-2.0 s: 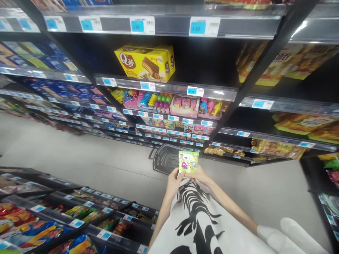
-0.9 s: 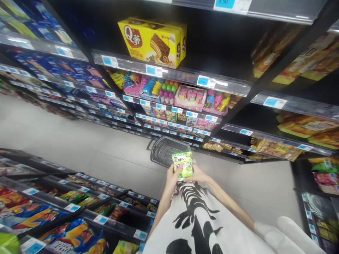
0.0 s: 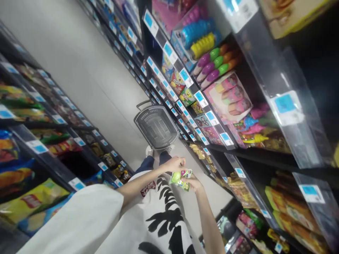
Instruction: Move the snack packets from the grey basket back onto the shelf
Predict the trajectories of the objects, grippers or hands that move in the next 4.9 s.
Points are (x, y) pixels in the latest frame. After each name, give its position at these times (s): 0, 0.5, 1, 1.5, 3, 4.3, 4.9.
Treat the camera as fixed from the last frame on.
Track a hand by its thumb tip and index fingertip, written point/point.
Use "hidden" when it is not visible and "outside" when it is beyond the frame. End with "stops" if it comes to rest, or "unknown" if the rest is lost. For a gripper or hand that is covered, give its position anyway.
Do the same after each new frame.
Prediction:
small green candy packet: (181, 179) (194, 161) (197, 143) hidden (197, 138) (197, 139) (200, 141)
left hand: (187, 170)/(185, 167) (195, 142)/(197, 140) stops
right hand: (181, 181)/(180, 173) (193, 162)/(194, 161) (198, 146)/(198, 141) unknown

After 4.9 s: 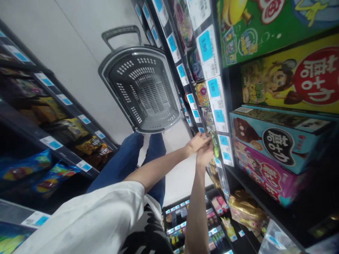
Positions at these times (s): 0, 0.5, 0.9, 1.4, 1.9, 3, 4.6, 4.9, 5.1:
small green candy packet: (215, 147) (213, 144) (210, 143) (210, 143) (212, 144) hidden hidden hidden (163, 141)
left hand: (206, 142)/(208, 141) (205, 144)/(206, 142) (205, 145)/(204, 144) (203, 143)/(202, 144) (209, 143)/(216, 136) (113, 177)/(123, 174) unknown
right hand: (207, 147)/(210, 140) (210, 151)/(208, 149) (210, 150)/(214, 146) (211, 150)/(211, 144) (210, 148)/(213, 143) (167, 178)/(165, 169) unknown

